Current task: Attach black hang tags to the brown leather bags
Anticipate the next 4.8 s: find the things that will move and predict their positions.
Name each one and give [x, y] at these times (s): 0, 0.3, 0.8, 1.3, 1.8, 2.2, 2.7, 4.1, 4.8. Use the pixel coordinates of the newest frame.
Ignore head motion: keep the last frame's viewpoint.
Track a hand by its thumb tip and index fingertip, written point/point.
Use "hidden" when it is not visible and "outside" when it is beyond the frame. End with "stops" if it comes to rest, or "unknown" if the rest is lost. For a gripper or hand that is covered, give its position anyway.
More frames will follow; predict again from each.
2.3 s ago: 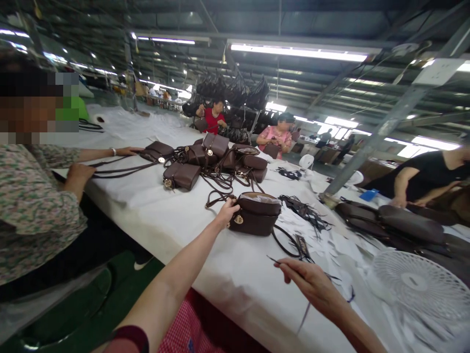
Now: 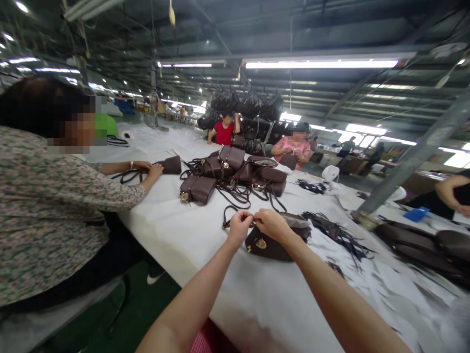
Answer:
black hang tag: hidden hidden hidden hidden hidden hidden hidden [263, 253] [249, 236]
left hand: [254, 218]/[252, 218] [253, 219]/[251, 218] [251, 218]/[249, 217] [253, 220]/[255, 222] [253, 220]/[255, 220] [255, 221]/[256, 219] [253, 221]/[254, 220] [256, 226]/[256, 228] [243, 226]/[242, 223]
right hand: [258, 219]/[257, 225] [260, 219]/[258, 224] [258, 220]/[256, 225] [258, 219]/[256, 224] [260, 221]/[258, 225] [260, 221]/[259, 225] [260, 220]/[259, 224] [261, 223]/[261, 226] [259, 249]/[248, 247]

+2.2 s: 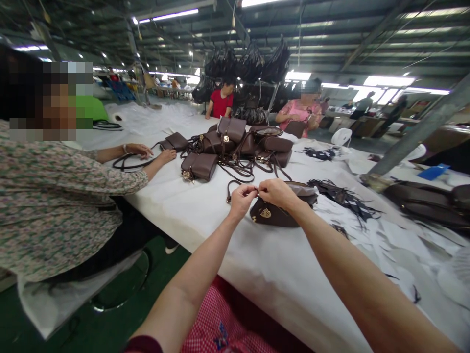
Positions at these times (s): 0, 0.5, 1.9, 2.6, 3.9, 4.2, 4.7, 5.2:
black hang tag: hidden hidden [266, 222] [251, 208] [256, 201] hidden hidden hidden
left hand: [256, 193]/[258, 190] [254, 192]/[256, 192] [258, 197]/[257, 199] [244, 198]/[242, 196] [240, 194]/[242, 194] [242, 194]/[244, 188] [233, 186]/[236, 188] [237, 199]/[242, 186]
right hand: [261, 192]/[261, 196] [262, 191]/[261, 195] [263, 194]/[263, 197] [261, 218]/[250, 217] [250, 210]/[247, 211] [248, 204]/[246, 204] [245, 191]/[243, 190] unknown

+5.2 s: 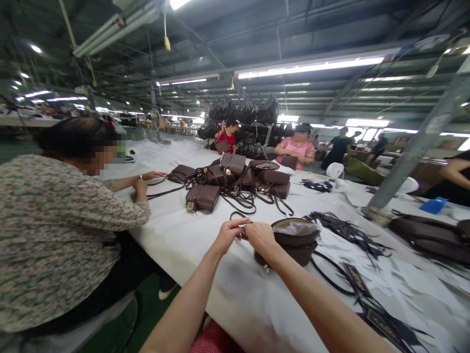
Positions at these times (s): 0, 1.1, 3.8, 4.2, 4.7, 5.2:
brown leather bag: [291, 243] [287, 261] [288, 265] [291, 267] [293, 268] [285, 264]
left hand: [242, 232]/[247, 219] [236, 234]/[241, 240] unknown

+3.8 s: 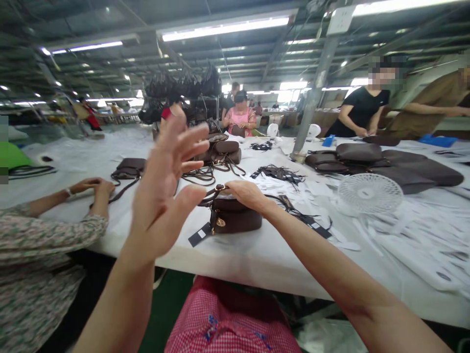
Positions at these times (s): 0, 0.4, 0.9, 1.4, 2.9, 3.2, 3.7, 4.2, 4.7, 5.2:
right hand: [227, 189]/[226, 189] [230, 156]/[222, 155] [256, 134]/[248, 132] [249, 184]/[245, 185] [238, 180]/[239, 184] [224, 168]/[227, 169] [223, 171]/[214, 167] [256, 178]/[250, 165] [268, 198]/[262, 199] [266, 195]/[264, 196]

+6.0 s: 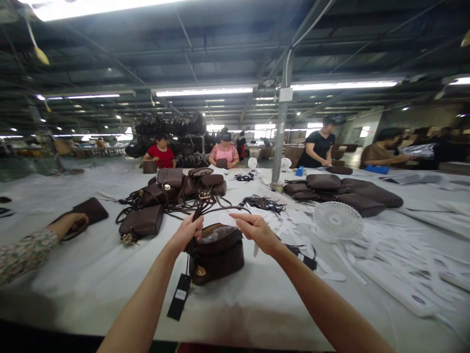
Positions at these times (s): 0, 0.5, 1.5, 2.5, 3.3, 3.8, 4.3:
white paper strip: [256, 245] [245, 251] hidden [211, 233] [214, 230] [213, 224] [213, 212]
left hand: [208, 216]/[199, 221] [207, 217]/[199, 222] [210, 225]/[210, 203] [208, 217]/[213, 219] [207, 226]/[212, 220] [207, 225]/[208, 222] [219, 232]/[222, 216]
right hand: [235, 220]/[229, 217] [226, 228]/[227, 232] [205, 213]/[213, 219] [216, 224]/[210, 224] [212, 223]/[215, 228] [210, 220]/[209, 222] [211, 202]/[210, 206]

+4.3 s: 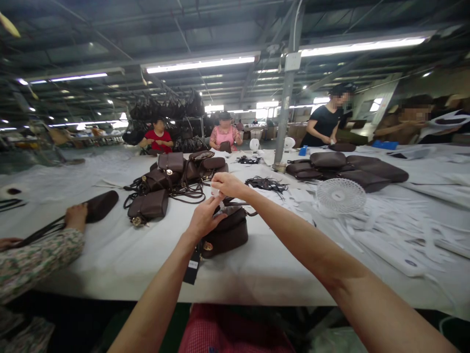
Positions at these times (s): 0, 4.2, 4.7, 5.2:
black hang tag: [192, 268] [200, 268] [199, 261] [203, 260]
left hand: [222, 211]/[225, 197] [216, 236]/[220, 228] [224, 227]/[214, 232] [226, 217]/[230, 212]

